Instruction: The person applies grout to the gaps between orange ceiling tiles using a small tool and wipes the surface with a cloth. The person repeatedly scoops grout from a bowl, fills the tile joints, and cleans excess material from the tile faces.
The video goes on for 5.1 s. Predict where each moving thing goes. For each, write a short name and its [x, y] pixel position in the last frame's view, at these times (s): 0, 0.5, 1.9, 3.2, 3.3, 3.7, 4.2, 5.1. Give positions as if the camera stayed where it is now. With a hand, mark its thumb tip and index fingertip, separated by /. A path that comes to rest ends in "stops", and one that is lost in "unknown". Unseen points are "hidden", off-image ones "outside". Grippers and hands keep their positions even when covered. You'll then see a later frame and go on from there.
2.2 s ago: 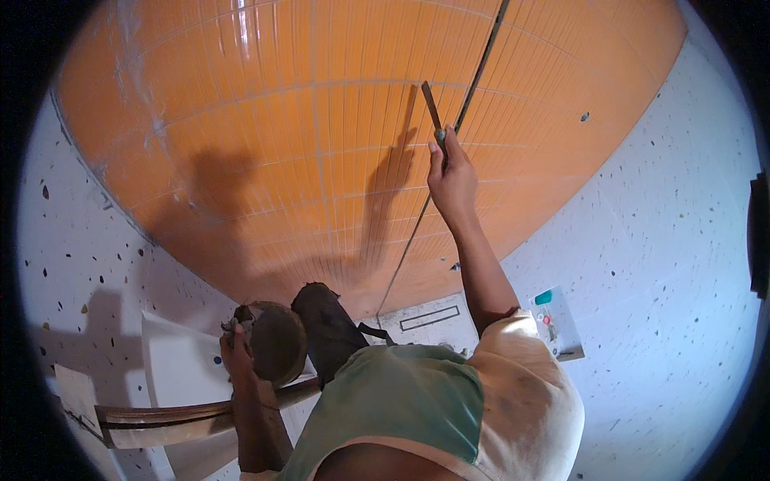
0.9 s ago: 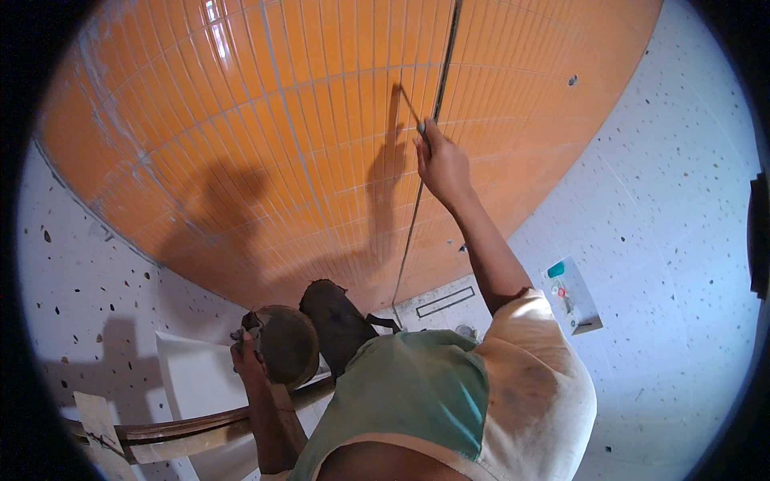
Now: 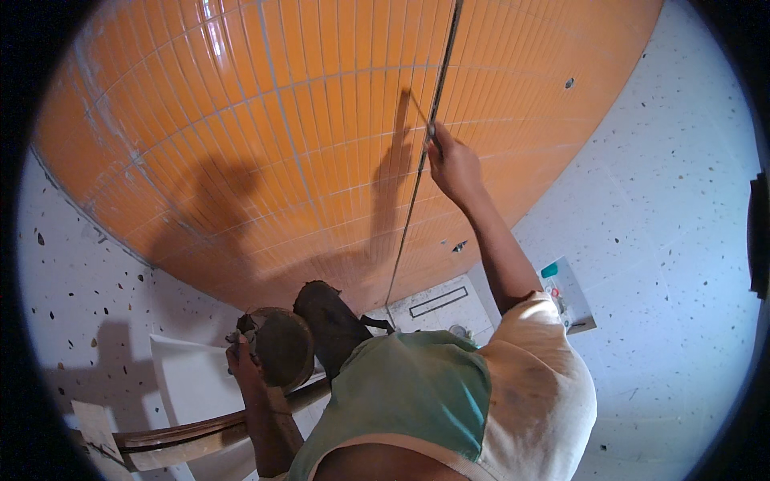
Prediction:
putty knife with green handle: [427, 123] [442, 103] [440, 81] [415, 85] [414, 89] [403, 86] [388, 86] [374, 111]
right hand: [431, 146]/[439, 127] [444, 124]/[453, 109] [446, 103]/[455, 87] [419, 105]/[428, 91] [418, 109]/[427, 94] [406, 107]/[416, 90] [390, 108]/[399, 89] [380, 132]/[391, 109]

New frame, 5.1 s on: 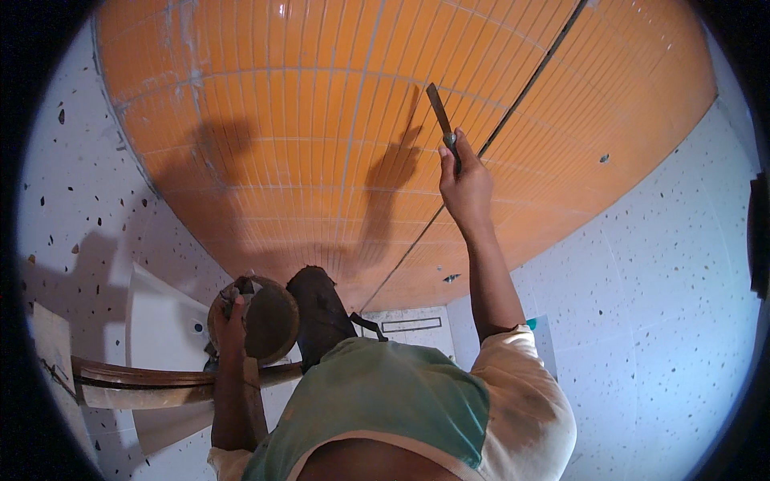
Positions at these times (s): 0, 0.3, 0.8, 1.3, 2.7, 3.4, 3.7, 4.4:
putty knife with green handle: [446, 129] [442, 125] [438, 108] [432, 119] [422, 108] [407, 141] [413, 102] [404, 115]
right hand: [446, 150]/[461, 133] [440, 146]/[455, 130] [440, 134]/[454, 119] [434, 141]/[446, 126] [422, 130]/[436, 113] [416, 153]/[426, 134] [414, 125]/[429, 108] [406, 139]/[421, 119]

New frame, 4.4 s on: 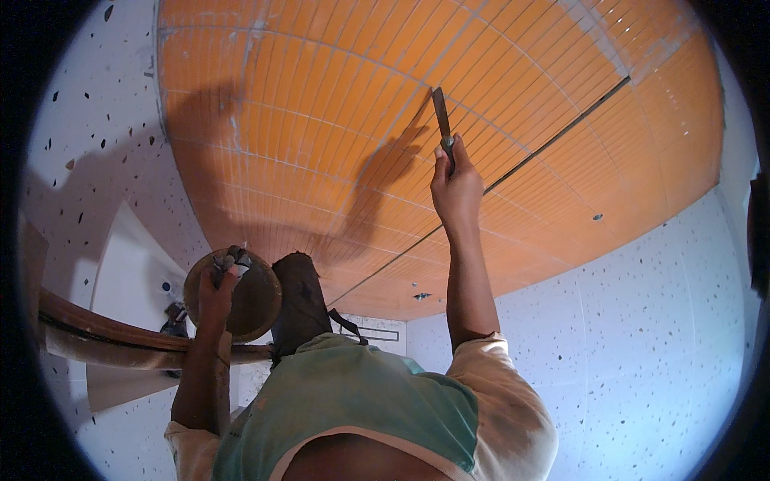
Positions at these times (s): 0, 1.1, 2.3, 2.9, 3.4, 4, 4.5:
putty knife with green handle: [445, 132] [427, 107] [419, 120] [412, 127] [389, 153] [390, 145] [362, 214]
round grout bowl: [233, 295] [232, 295] [231, 295] [233, 293] [242, 292] [233, 277] [232, 278]
crumpled gray cloth: [230, 262] [233, 263] [233, 264] [229, 262] [220, 262] [210, 240] [206, 237]
left hand: [234, 269]/[224, 259] [235, 272]/[225, 263] [236, 273]/[225, 270] [229, 270]/[227, 262] [216, 267]/[211, 262] [202, 244]/[199, 250] [198, 238]/[195, 245]
right hand: [441, 154]/[458, 140] [425, 126]/[441, 113] [415, 142]/[431, 127] [408, 146]/[423, 133] [386, 173]/[400, 158] [385, 167]/[400, 150] [361, 230]/[371, 216]

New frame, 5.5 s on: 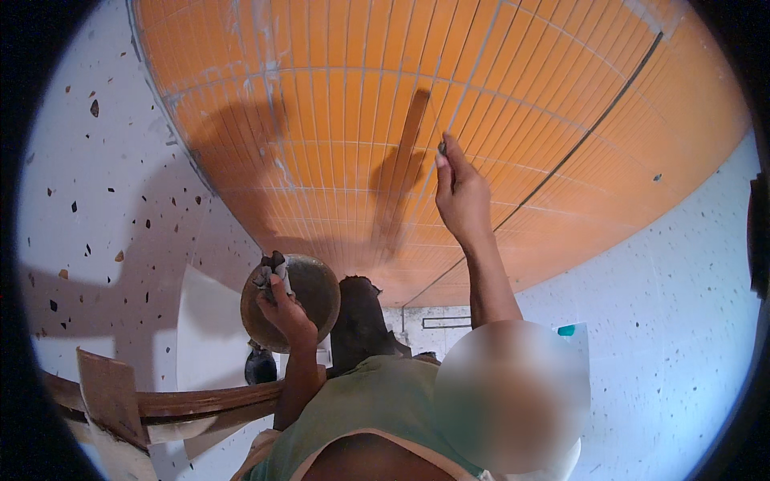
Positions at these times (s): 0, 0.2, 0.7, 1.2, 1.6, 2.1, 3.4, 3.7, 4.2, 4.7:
putty knife with green handle: [440, 137] [449, 168] [461, 99] [463, 97] [459, 132] [448, 100] [432, 128] [435, 130] [431, 140] [417, 119]
left hand: [272, 279]/[265, 280] [274, 277]/[268, 279] [281, 280]/[283, 287] [281, 282]/[281, 286] [283, 283]/[283, 286] [282, 281]/[283, 284] stops
right hand: [447, 160]/[452, 140] [453, 183]/[460, 165] [462, 119]/[472, 102] [466, 124]/[476, 107] [463, 149]/[471, 132] [452, 122]/[463, 103] [436, 153]/[444, 133] [441, 154]/[447, 134] [433, 164]/[438, 146] [420, 141]/[429, 122]

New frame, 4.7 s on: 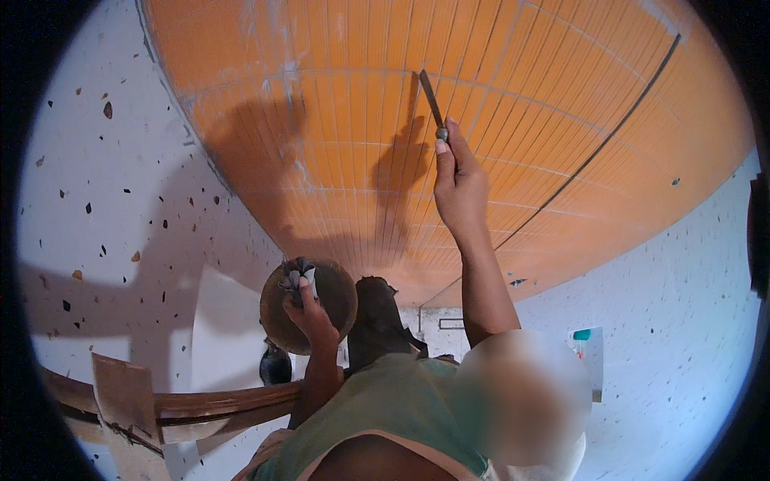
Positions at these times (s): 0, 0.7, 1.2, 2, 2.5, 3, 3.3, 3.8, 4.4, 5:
putty knife with green handle: [439, 123] [440, 143] [431, 171] [417, 167] [409, 115] [402, 141] [395, 111] [395, 168] [412, 103] [419, 84]
left hand: [300, 282]/[295, 285] [302, 280]/[299, 285] [303, 284]/[299, 288] [308, 283]/[308, 291] stops
right hand: [442, 145]/[451, 125] [444, 167]/[449, 148] [438, 184]/[443, 168] [423, 181]/[430, 162] [414, 137]/[425, 117] [408, 164]/[416, 142] [400, 134]/[411, 115] [403, 182]/[407, 164] [420, 124]/[429, 106] [424, 111]/[435, 92]

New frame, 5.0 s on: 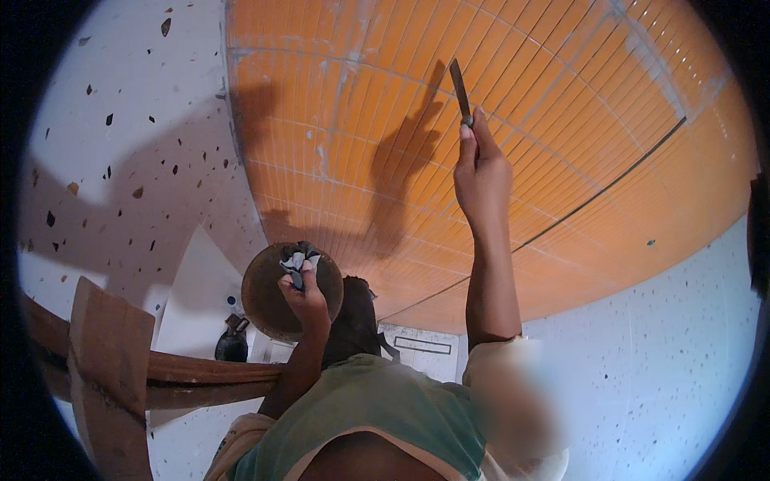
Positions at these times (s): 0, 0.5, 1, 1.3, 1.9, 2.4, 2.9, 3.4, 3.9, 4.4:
putty knife with green handle: [466, 111] [472, 124] [468, 141] [479, 134] [486, 129] [479, 139] [493, 146] [514, 138] [486, 151] [468, 150]
right hand: [465, 134]/[475, 121] [473, 147]/[484, 134] [471, 158]/[480, 141] [480, 156]/[491, 143] [485, 152]/[496, 135] [482, 157]/[490, 144] [494, 167]/[502, 152] [510, 162]/[519, 152] [492, 167]/[497, 152] [478, 162]/[458, 168]

